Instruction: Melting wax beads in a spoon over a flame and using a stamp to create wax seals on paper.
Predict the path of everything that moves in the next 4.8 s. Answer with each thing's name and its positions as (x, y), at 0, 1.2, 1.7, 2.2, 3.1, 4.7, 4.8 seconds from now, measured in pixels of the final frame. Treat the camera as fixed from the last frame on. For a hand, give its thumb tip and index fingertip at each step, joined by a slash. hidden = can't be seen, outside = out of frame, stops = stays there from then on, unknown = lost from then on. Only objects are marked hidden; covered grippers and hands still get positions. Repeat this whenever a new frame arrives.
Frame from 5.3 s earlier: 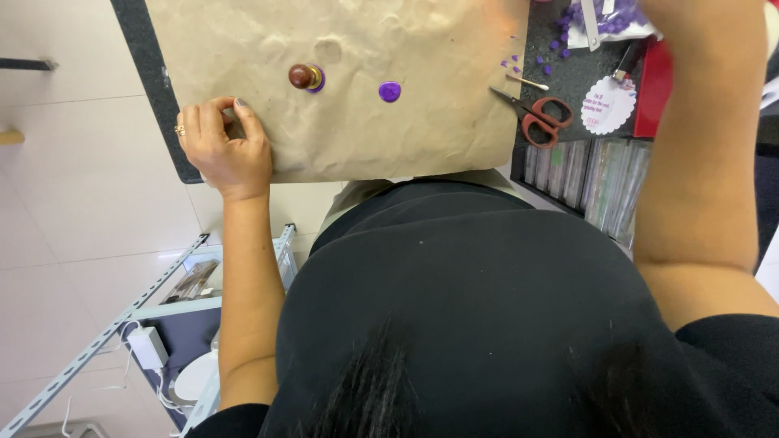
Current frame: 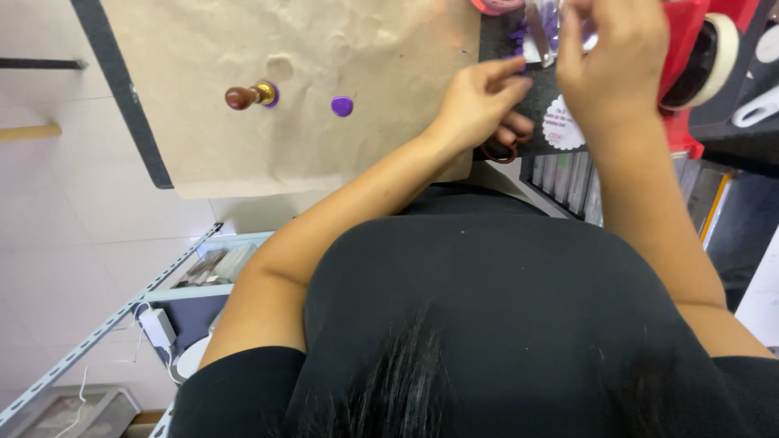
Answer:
wooden-handled brass wax stamp: (250, 96) hidden (257, 106) (237, 110) hidden hidden (366, 104)
purple wax seal: (271, 97) (271, 97) (271, 97) (271, 97) (271, 97) hidden (361, 105)

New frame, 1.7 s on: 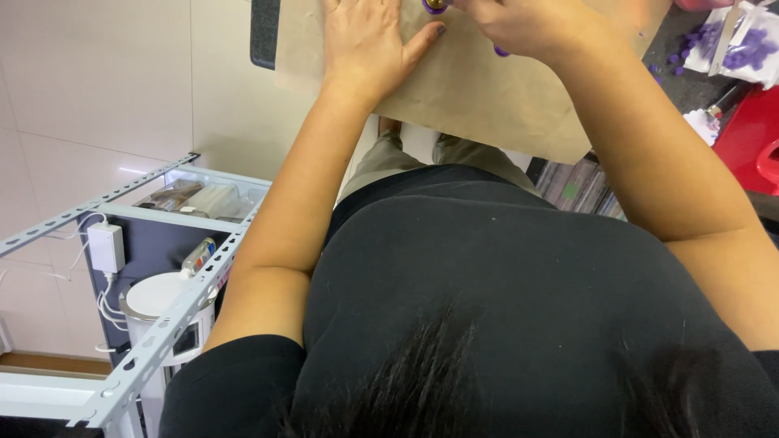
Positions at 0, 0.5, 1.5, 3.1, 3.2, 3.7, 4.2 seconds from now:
wooden-handled brass wax stamp: (441, 4) outside hidden hidden (606, 36) (544, 72) (544, 70)
purple wax seal: (433, 10) (433, 10) (433, 10) hidden (550, 45) (502, 47) (501, 45)

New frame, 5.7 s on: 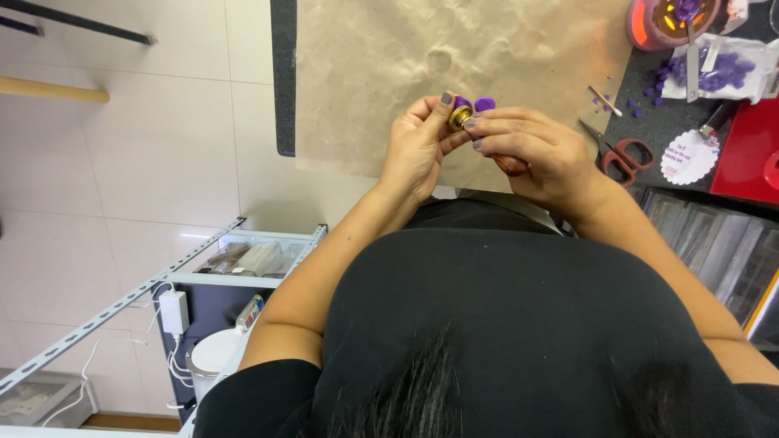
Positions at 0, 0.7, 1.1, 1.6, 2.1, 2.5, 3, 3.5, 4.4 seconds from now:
wooden-handled brass wax stamp: (487, 142) (616, 96) (609, 98) (536, 88) (505, 103) stops
purple wax seal: (460, 105) outside hidden hidden hidden hidden hidden hidden hidden
left hand: (448, 95)/(453, 107) outside (442, 12)/(435, 18) (491, 134)/(459, 71) (488, 137)/(458, 63) stops
right hand: (499, 138)/(482, 148) (603, 96)/(619, 89) (609, 93)/(613, 85) (524, 95)/(532, 86) (499, 107)/(503, 94) stops

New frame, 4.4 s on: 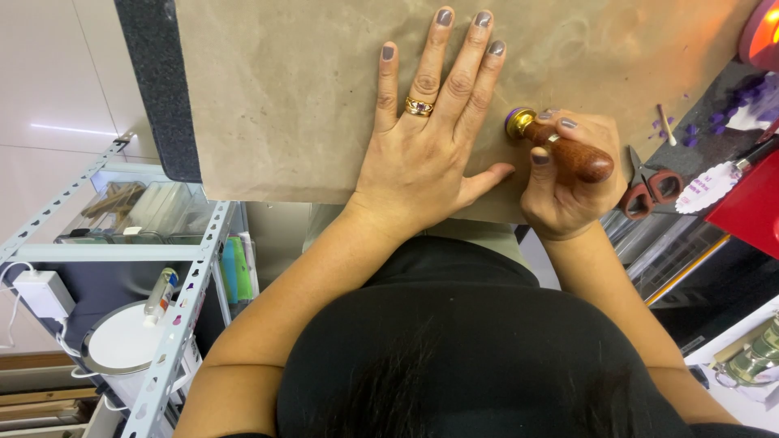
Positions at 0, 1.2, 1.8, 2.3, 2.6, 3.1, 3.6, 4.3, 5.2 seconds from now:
right hand: (544, 145)/(560, 128) (545, 146)/(560, 129) (543, 145)/(561, 130) (543, 145)/(560, 129) (543, 146)/(559, 131) (542, 147)/(558, 128) (541, 147)/(559, 130) (533, 149)/(569, 126) (579, 191)/(713, 122)

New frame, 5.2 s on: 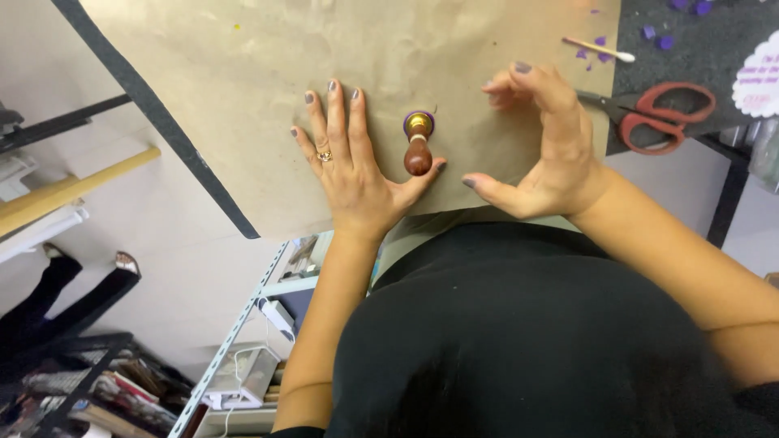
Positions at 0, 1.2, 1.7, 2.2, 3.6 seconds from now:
left hand: (446, 157)/(356, 94) (447, 150)/(359, 92) (430, 159)/(358, 93) (429, 161)/(355, 99) (419, 158)/(360, 99)
right hand: (466, 172)/(516, 75) (484, 136)/(495, 79) (463, 145)/(454, 118) (439, 156)/(428, 135) (479, 139)/(448, 95)

